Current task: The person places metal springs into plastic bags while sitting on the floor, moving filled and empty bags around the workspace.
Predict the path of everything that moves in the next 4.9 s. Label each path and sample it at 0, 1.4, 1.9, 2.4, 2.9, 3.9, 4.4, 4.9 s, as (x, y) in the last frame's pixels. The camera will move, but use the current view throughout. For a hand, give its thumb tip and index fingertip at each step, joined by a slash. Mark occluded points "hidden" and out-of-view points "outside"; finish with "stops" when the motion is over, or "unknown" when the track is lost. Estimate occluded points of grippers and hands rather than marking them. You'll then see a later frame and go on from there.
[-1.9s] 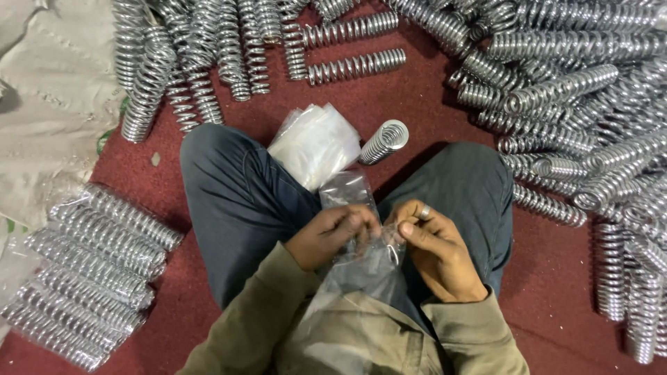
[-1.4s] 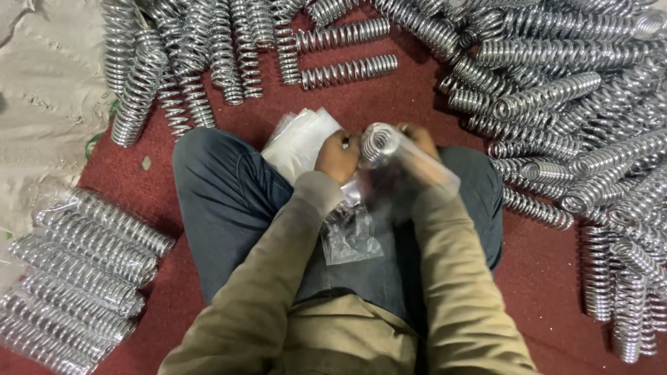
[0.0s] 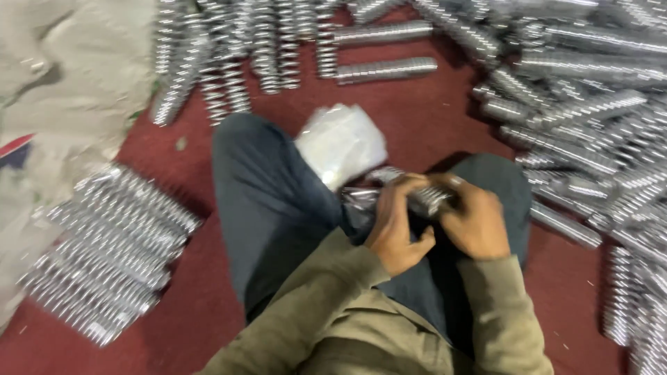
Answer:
chrome coil spring: (412, 192) (107, 254) stops
chrome coil spring: (387, 71) (415, 147) (415, 155) (415, 155) (415, 155) (415, 155) (409, 149) (404, 147)
clear plastic bag: (412, 192) (104, 252) stops
clear plastic bag: (360, 203) (367, 210) (359, 213) (400, 257) (396, 276) (423, 191) (399, 140) (399, 138)
left hand: (429, 230)/(426, 183) (370, 194)/(368, 183) (336, 196)/(347, 189) (347, 222)/(370, 246) (413, 237)/(421, 233) (406, 130)/(402, 146) (373, 156)/(367, 149) (406, 175)/(383, 159)
right hand: (437, 205)/(432, 179) (402, 157)/(425, 131) (405, 235)/(409, 170) (439, 198)/(424, 209) (479, 204)/(467, 200) (432, 142)/(426, 140) (417, 157)/(419, 148) (391, 210)/(413, 152)

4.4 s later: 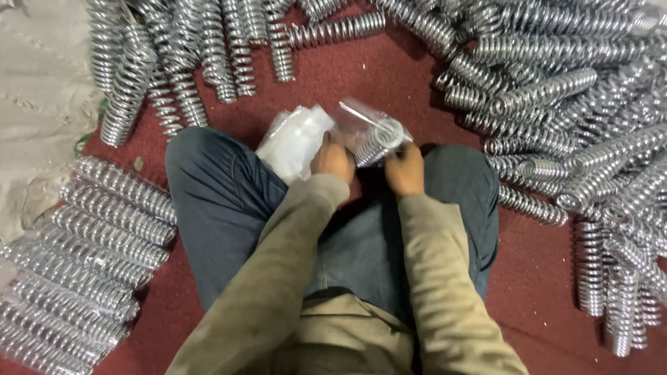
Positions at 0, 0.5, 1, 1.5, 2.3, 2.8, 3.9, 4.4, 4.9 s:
chrome coil spring: (377, 143) (365, 144) (370, 170) (377, 169) (375, 177) (373, 171) (389, 198) (316, 197) (62, 266)
clear plastic bag: (370, 133) (365, 133) (367, 159) (371, 161) (375, 166) (372, 158) (373, 188) (327, 190) (64, 263)
bunch of bagged springs: (81, 269) (81, 269) (81, 269) (81, 269) (81, 269) (81, 269) (81, 269) (81, 269) (73, 292)
left hand: (346, 151)/(340, 145) (375, 169)/(353, 154) (375, 173)/(372, 146) (363, 157)/(359, 150) (374, 149)/(371, 149) (358, 162)/(358, 164) (408, 189)/(406, 195) (335, 223)/(303, 186) (127, 268)/(64, 257)
right hand: (388, 149)/(390, 139) (363, 206)/(380, 146) (407, 157)/(397, 156) (396, 166)/(391, 169) (402, 162)/(393, 172) (398, 162)/(406, 156) (387, 203)/(397, 204) (357, 237)/(346, 202) (498, 150)/(515, 99)

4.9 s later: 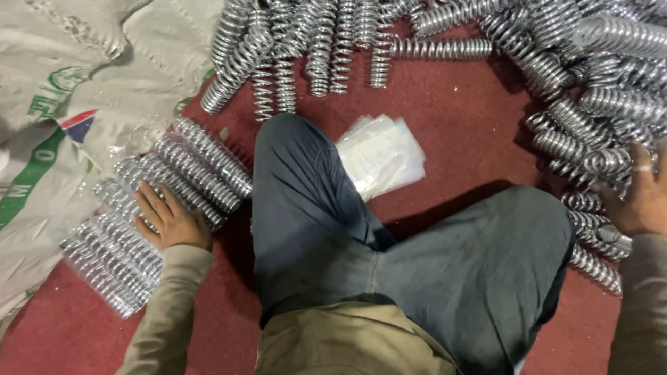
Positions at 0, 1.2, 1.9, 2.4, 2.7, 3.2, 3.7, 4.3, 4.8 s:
chrome coil spring: (381, 58) (381, 58) (413, 60) (431, 169) (444, 186) (454, 187) (454, 187) (440, 183) (472, 173)
clear plastic bag: hidden hidden hidden (392, 118) (569, 207) (473, 301) (472, 274) (471, 185) (500, 171)
left hand: (199, 209)/(155, 184) (94, 327)/(96, 314) (380, 142)/(364, 115) (349, 89)/(355, 83) (412, 119)/(407, 116) (457, 237)/(458, 215) (441, 191)/(441, 197) (415, 186)/(423, 158) (443, 238)/(432, 179)
right hand: (592, 189)/(631, 139) (507, 182)/(510, 166) (411, 77)/(407, 74) (406, 183)/(417, 161) (416, 188)/(442, 161) (477, 216)/(479, 217) (472, 205)/(469, 209) (437, 185)/(453, 170) (463, 200)/(457, 187)

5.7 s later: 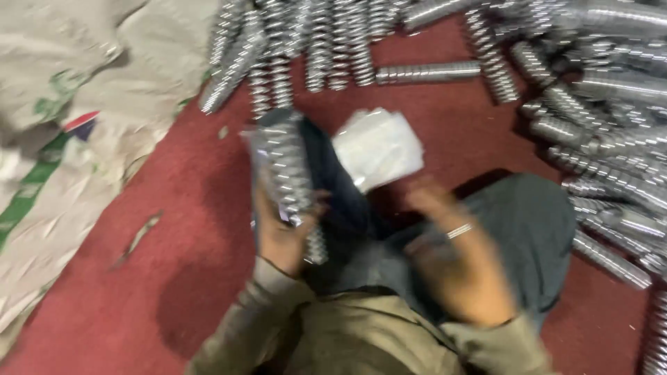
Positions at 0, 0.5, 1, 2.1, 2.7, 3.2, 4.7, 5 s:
chrome coil spring: (292, 187) (153, 197) (197, 210) stops
chrome coil spring: hidden hidden (440, 158) (447, 179) (447, 179) (447, 179) (448, 189) (444, 191)
clear plastic bag: (286, 183) (145, 194) (193, 207) stops
clear plastic bag: hidden hidden (376, 110) (464, 299) (410, 285) (445, 279) (448, 191) (444, 191)
left hand: (319, 207)/(270, 164) (197, 198)/(143, 186) (354, 110)/(351, 102) (451, 242)/(459, 228) (425, 250)/(431, 242) (411, 233)/(425, 246) (459, 212)/(466, 176) (480, 232)/(491, 211)
right hand: (435, 236)/(424, 192) (596, 130)/(595, 111) (432, 160)/(454, 143) (487, 239)/(481, 246) (481, 232)/(476, 243) (482, 233)/(480, 243) (457, 196)/(456, 201) (470, 214)/(475, 189)

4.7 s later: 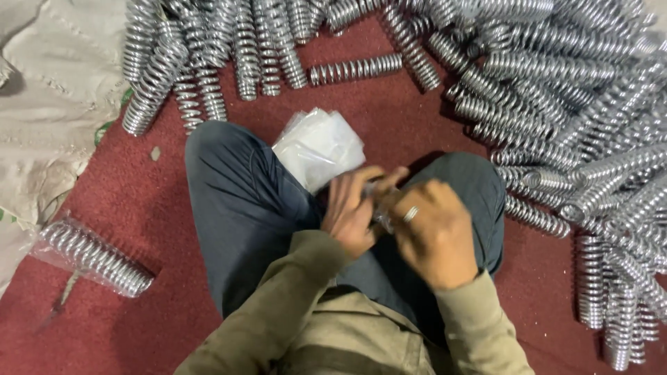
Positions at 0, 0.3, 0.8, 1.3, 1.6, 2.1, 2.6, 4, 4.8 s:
chrome coil spring: (379, 203) (380, 200) (128, 207) (63, 253) (94, 268) stops
chrome coil spring: (356, 70) (356, 70) (356, 70) (353, 91) (384, 127) (394, 181) (394, 181) (381, 160) (397, 187)
clear plastic bag: (379, 205) (380, 200) (116, 205) (58, 251) (94, 268) stops
clear plastic bag: hidden hidden hidden hidden hidden (339, 137) (400, 300) (380, 133) (395, 178)
left hand: (398, 218)/(398, 183) (422, 231)/(427, 211) (194, 230)/(120, 203) (124, 261)/(63, 249) (275, 162)/(260, 147) (330, 119)/(324, 122) (360, 243)/(376, 223) (355, 171)/(353, 163) (394, 198)/(395, 161)
right hand: (389, 208)/(389, 213) (409, 217)/(409, 192) (329, 224)/(312, 182) (340, 108)/(347, 78) (378, 145)/(395, 125) (379, 167)/(417, 132) (442, 200)/(422, 209) (383, 164)/(387, 165) (414, 185)/(406, 183)

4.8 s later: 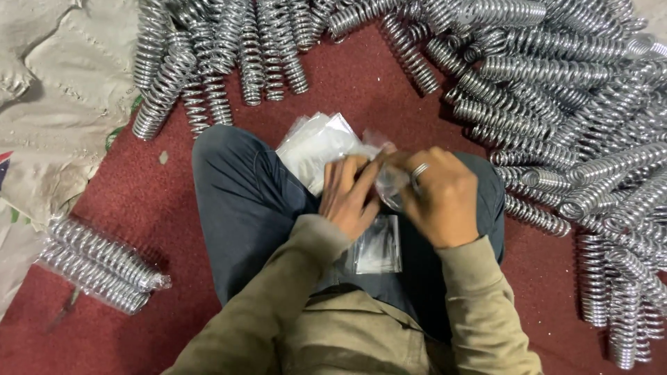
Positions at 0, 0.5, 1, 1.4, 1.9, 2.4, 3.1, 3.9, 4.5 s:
chrome coil spring: (389, 181) (389, 209) (167, 192) (90, 255) (104, 252) stops
chrome coil spring: (411, 54) (411, 54) (411, 54) (405, 77) (371, 128) (369, 144) (401, 163) stops
clear plastic bag: (386, 172) (387, 211) (165, 187) (86, 252) (100, 250) stops
clear plastic bag: (373, 246) (373, 246) (373, 246) (373, 246) (331, 218) (206, 225) (355, 224) (374, 244) (403, 162)
left hand: (387, 195)/(387, 157) (408, 230)/(385, 177) (212, 220)/(133, 190) (145, 259)/(133, 235) (296, 232)/(303, 221) (153, 238)/(156, 232) (382, 225)/(357, 170) (385, 166)/(388, 173) (388, 181)/(383, 143)
right hand: (405, 180)/(397, 178) (393, 205)/(393, 192) (331, 240)/(322, 205) (393, 107)/(409, 83) (388, 144)/(390, 131) (349, 146)/(356, 128) (374, 228)/(374, 213) (417, 181)/(417, 180) (389, 173)/(398, 157)

